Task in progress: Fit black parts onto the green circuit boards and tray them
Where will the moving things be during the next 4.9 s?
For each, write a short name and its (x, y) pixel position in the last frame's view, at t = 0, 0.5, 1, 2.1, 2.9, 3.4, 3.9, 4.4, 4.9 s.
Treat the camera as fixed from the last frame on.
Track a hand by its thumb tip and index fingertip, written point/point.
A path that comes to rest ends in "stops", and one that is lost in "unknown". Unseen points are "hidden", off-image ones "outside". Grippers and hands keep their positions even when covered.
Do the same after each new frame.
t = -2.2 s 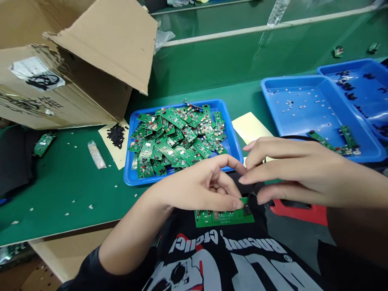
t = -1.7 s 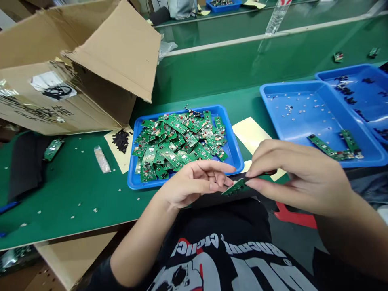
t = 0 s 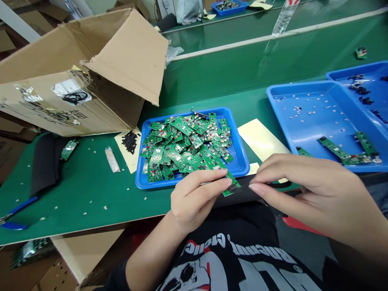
green circuit board: (223, 176) (222, 176) (219, 175) (227, 166) (234, 176) (224, 175) (221, 184) (216, 194) (214, 200)
thin black foam strip: (267, 185) (253, 178) (270, 189) hidden hidden (256, 182) (253, 172) hidden hidden
left hand: (220, 186)/(230, 185) (217, 186)/(230, 188) (212, 182)/(225, 186) (241, 208)/(224, 180) (223, 175)/(230, 150) (215, 165)/(215, 152) (215, 168)/(216, 158) (223, 173)/(232, 144) (226, 175)/(243, 150)
right hand: (253, 183)/(256, 194) (248, 178)/(247, 189) (254, 184)/(253, 196) (235, 177)/(233, 187) (240, 168)/(232, 151) (241, 174)/(235, 179) (239, 163)/(230, 169) (241, 168)/(225, 165) (236, 180)/(230, 186)

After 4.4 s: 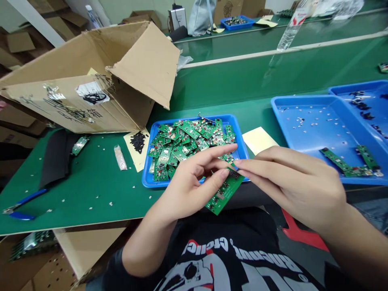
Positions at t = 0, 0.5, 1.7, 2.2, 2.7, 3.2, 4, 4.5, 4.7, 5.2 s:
green circuit board: (225, 192) (222, 199) (218, 171) (231, 157) (240, 165) (243, 166) (252, 198) (258, 164) (274, 162) (297, 160)
thin black foam strip: hidden hidden hidden hidden hidden (267, 182) (256, 171) (348, 160) (380, 155) (373, 175)
left hand: (232, 173)/(242, 147) (234, 176)/(251, 154) (226, 184)/(232, 184) (225, 182)/(232, 176) (226, 192)/(235, 187) (227, 188)/(236, 182) (240, 211)/(254, 217) (243, 185)/(248, 179) (249, 178)/(252, 175) (321, 159)/(312, 165)
right hand: (248, 170)/(234, 166) (243, 181)/(237, 186) (244, 181)/(235, 185) (245, 177)/(235, 183) (249, 181)/(245, 188) (253, 183)/(255, 196) (246, 172)/(244, 184) unknown

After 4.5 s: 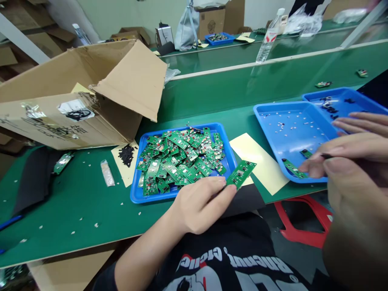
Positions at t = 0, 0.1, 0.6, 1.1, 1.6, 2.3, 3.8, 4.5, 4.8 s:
green circuit board: (239, 175) (255, 171) (279, 166) (294, 163) stops
green circuit board: hidden hidden hidden hidden (194, 167) (193, 177) (212, 190) (222, 199) (223, 200)
thin black foam strip: (314, 166) (338, 161) (344, 175) (279, 173) (236, 170) (231, 167) (232, 169) (230, 184) (230, 183)
left hand: (227, 197)/(232, 190) (233, 188)/(237, 185) (302, 162)/(295, 167) (218, 177)/(216, 172) (190, 163)/(194, 158) (196, 182)/(200, 175) (220, 187)/(209, 175) (222, 188)/(225, 177) (223, 188)/(226, 178)

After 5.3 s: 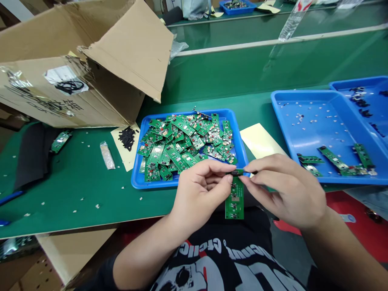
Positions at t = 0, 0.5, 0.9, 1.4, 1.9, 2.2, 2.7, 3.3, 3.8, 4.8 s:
green circuit board: (235, 195) (227, 200) (220, 194) (216, 160) (215, 147) (213, 148) (214, 149) (229, 151) (247, 163) (242, 187)
thin black foam strip: (249, 172) (248, 172) (248, 172) (248, 172) (254, 167) (243, 164) (252, 167) hidden hidden (270, 167)
left hand: (234, 179)/(238, 173) (232, 182)/(239, 180) (235, 180)/(237, 163) (216, 140)/(241, 146) (241, 176)/(247, 165) (239, 172)/(239, 166) (239, 180)/(238, 170) (244, 197)/(243, 186) (261, 215)/(242, 161) (236, 172)/(240, 149)
right hand: (245, 180)/(243, 184) (249, 176)/(239, 178) (252, 175)/(237, 177) (245, 173)/(234, 171) (244, 168)/(236, 164) (255, 168)/(241, 157) (253, 170)/(247, 173) (254, 175)/(246, 176) (250, 176)/(245, 181) (254, 159)/(254, 175)

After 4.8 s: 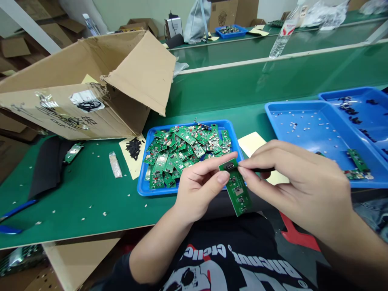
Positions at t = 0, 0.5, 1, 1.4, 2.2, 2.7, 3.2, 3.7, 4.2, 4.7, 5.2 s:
green circuit board: (236, 188) (226, 179) (231, 189) (236, 186) (240, 198) (235, 202) (218, 219) (222, 166) (210, 159) (208, 158) (218, 156)
thin black foam strip: (258, 170) (257, 167) (247, 173) (259, 197) (252, 184) (248, 177) hidden hidden hidden hidden hidden
left hand: (230, 175)/(234, 156) (222, 163)/(234, 153) (230, 176)/(232, 159) (234, 174)/(233, 163) (237, 178)/(237, 168) (236, 187)/(251, 178) (241, 204)/(261, 155) (209, 163)/(208, 146) (232, 187)/(231, 176) (230, 188)/(234, 180) (233, 192)/(239, 187)
right hand: (245, 164)/(245, 177) (244, 163)/(240, 170) (247, 177)/(242, 185) (242, 187)/(240, 196) (256, 176)/(257, 186) (262, 179)/(259, 188) (251, 201)/(233, 201) (244, 180)/(239, 180) (248, 179)/(237, 180) (248, 176)/(234, 171) (254, 176)/(242, 186)

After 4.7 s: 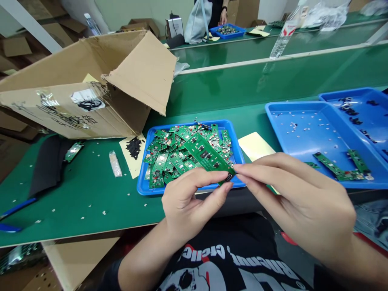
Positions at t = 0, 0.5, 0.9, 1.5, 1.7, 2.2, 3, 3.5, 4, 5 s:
green circuit board: (208, 157) (218, 155) (213, 153) (225, 155) (237, 157) (237, 156) (255, 153) (317, 168) hidden hidden
thin black foam strip: hidden hidden (271, 185) hidden hidden hidden (342, 132) (345, 177) (246, 176) (218, 178)
left hand: (229, 187)/(234, 179) (232, 191)/(239, 185) (232, 186)/(233, 181) (233, 192)/(239, 188) (249, 206)/(234, 177) (228, 179)/(239, 155) (249, 159)/(253, 154) (313, 162)/(311, 156) (248, 176)/(249, 179) (214, 180)/(216, 181)
right hand: (248, 175)/(234, 170) (254, 175)/(242, 184) (249, 179)/(248, 189) (250, 182)/(239, 185) (247, 185)/(233, 188) (244, 179)/(229, 169) (337, 140)/(340, 136) (337, 180)/(347, 173) (249, 180)/(245, 176) (223, 179)/(221, 173)

